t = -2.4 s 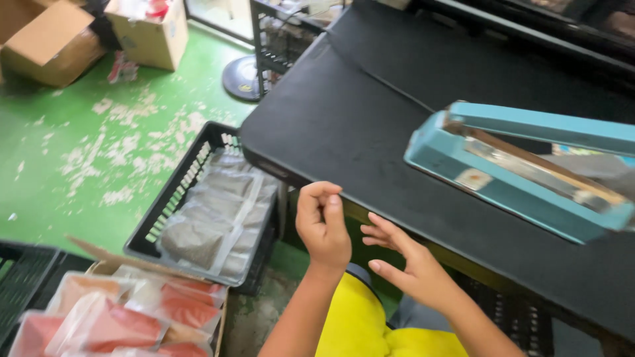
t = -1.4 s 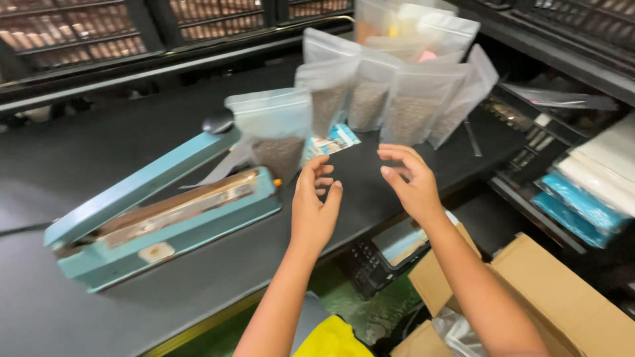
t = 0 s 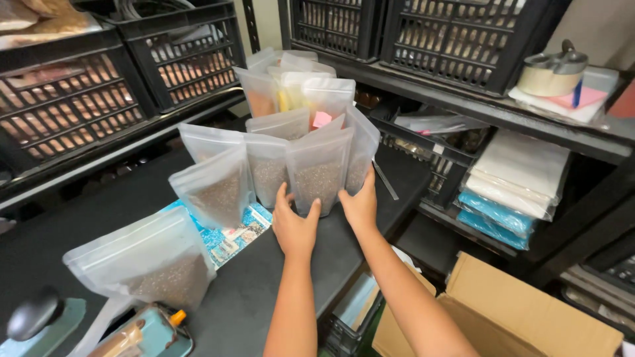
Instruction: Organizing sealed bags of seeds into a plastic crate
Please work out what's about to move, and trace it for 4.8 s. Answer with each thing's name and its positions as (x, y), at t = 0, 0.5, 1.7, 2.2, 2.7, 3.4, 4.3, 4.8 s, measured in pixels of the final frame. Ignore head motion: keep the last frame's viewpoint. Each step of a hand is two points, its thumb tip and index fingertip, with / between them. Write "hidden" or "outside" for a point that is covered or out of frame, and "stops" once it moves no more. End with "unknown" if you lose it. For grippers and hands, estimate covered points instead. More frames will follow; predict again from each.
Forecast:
clear pouch of chia seeds: (319, 174) (327, 181) (340, 215) (291, 262) outside hidden outside outside
clear pouch of chia seeds: (361, 149) (367, 155) (386, 155) (361, 167) (282, 249) outside outside outside
left hand: (320, 203)/(286, 184) (337, 210)/(302, 190) (366, 226)/(313, 202) (322, 277)/(285, 245) outside outside outside outside
right hand: (340, 190)/(370, 161) (357, 189)/(367, 172) (346, 178)/(360, 178) (335, 205)/(350, 202) (267, 297)/(274, 274) outside outside outside

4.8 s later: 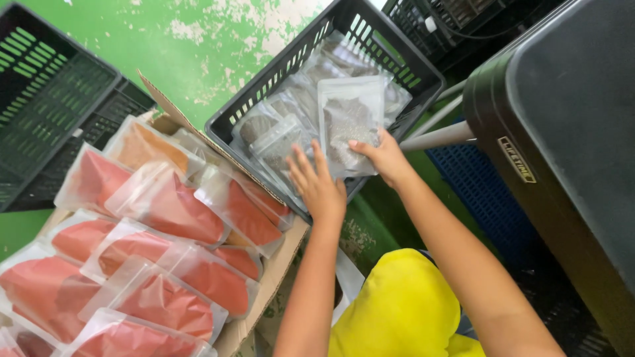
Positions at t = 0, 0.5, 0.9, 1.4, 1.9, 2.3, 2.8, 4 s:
clear pouch of chia seeds: (283, 149) (282, 161) (315, 188) hidden hidden hidden hidden hidden
clear pouch of chia seeds: (352, 124) (334, 120) (327, 137) (311, 146) (309, 149) (309, 158) (309, 158) hidden
left hand: (337, 182)/(314, 143) (334, 192)/(305, 155) (305, 163)/(290, 127) (348, 173)/(318, 136) (348, 172)/(320, 141) (359, 191)/(341, 162) outside outside
right hand: (345, 141)/(355, 127) (336, 138)/(343, 121) (335, 156)/(338, 132) (349, 161)/(347, 135) (349, 177)/(354, 174) (387, 204)/(396, 174) outside outside

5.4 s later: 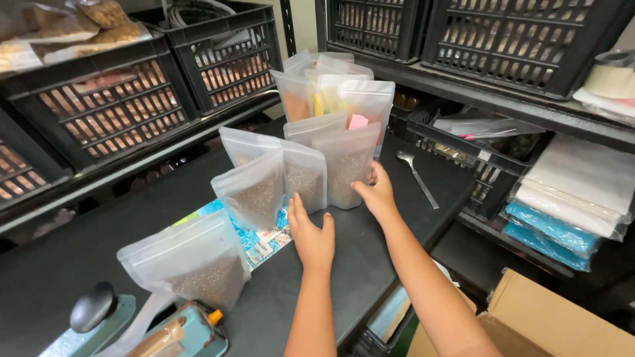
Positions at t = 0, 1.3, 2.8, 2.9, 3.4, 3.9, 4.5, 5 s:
clear pouch of chia seeds: (305, 177) (316, 192) outside outside hidden hidden outside outside
clear pouch of chia seeds: (347, 164) (350, 175) outside outside outside outside outside outside
left hand: (327, 217)/(295, 194) (317, 224)/(307, 203) outside outside unknown
right hand: (349, 184)/(360, 165) (337, 209)/(350, 196) outside outside outside outside outside outside

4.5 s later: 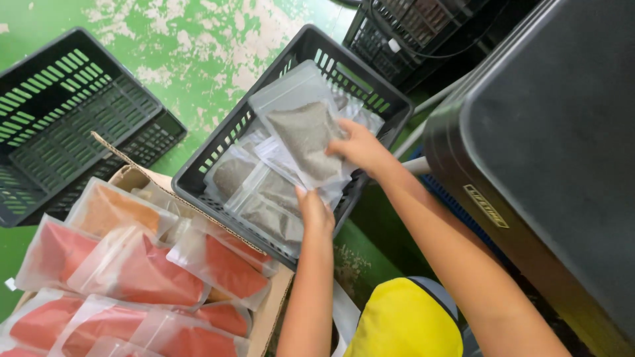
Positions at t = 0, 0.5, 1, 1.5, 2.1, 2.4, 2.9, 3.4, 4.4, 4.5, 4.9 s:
clear pouch of chia seeds: (286, 167) (286, 176) (299, 173) (301, 171) (295, 178) (295, 178) (295, 178) hidden hidden hidden hidden
clear pouch of chia seeds: (301, 124) (305, 131) (315, 136) (326, 135) (331, 156) (331, 156) (331, 156) hidden hidden hidden hidden
left hand: (323, 181)/(298, 169) (321, 189)/(296, 168) (329, 187)/(288, 162) (327, 186)/(294, 162) (321, 192)/(305, 171) (381, 221)/(380, 196) outside outside outside outside outside
right hand: (319, 150)/(322, 131) (324, 132)/(323, 130) (332, 130)/(336, 112) (314, 175)/(327, 134) (335, 213)/(339, 168) (415, 272)/(418, 226) outside outside outside outside outside

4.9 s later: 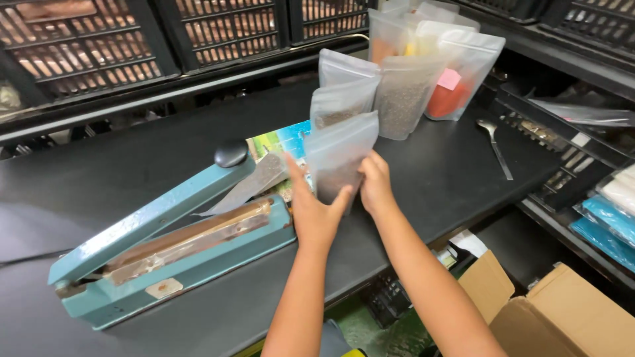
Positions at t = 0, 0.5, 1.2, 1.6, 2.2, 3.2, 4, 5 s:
clear pouch of chia seeds: (340, 161) (343, 160) (338, 150) (346, 160) (341, 172) (293, 240) outside outside
clear pouch of chia seeds: (253, 183) (253, 183) (239, 196) (287, 153) (393, 157) (369, 184) outside outside
left hand: (349, 190)/(284, 154) (354, 189)/(312, 153) (351, 183)/(316, 170) (360, 190)/(325, 181) (366, 199)/(327, 170) (315, 298)/(271, 238) outside outside
right hand: (358, 167)/(354, 159) (378, 141)/(354, 142) (274, 196)/(255, 162) (326, 175)/(325, 156) (366, 196)/(386, 165) (375, 213)/(374, 199) outside outside

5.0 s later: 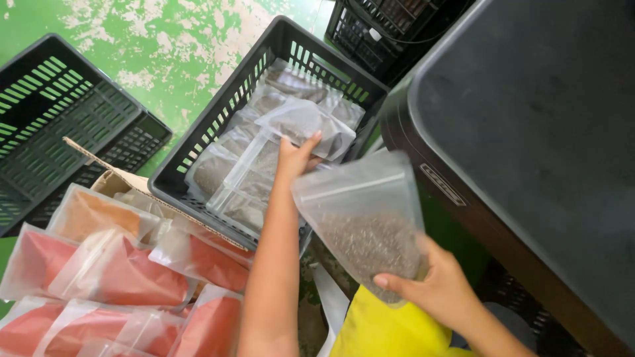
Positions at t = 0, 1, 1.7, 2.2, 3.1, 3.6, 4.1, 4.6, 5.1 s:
clear pouch of chia seeds: (308, 127) (322, 112) (323, 110) (323, 110) (323, 110) (323, 110) (323, 110) (323, 110) hidden
clear pouch of chia seeds: (365, 226) (390, 230) (359, 229) (302, 187) (232, 185) (242, 184) (230, 184) (230, 184) hidden
left hand: (319, 132)/(303, 130) (357, 128)/(339, 95) (339, 107)/(351, 113) (303, 202)/(300, 172) (207, 167)/(210, 171) (232, 165)/(219, 149) (299, 188)/(289, 170) (614, 283)/(625, 255) outside
right hand: (379, 278)/(392, 230) (393, 265)/(406, 240) (381, 240)/(372, 227) (307, 201)/(302, 175) (257, 190)/(244, 164) (295, 215)/(284, 195) (314, 233)/(307, 206) outside/(578, 334) outside

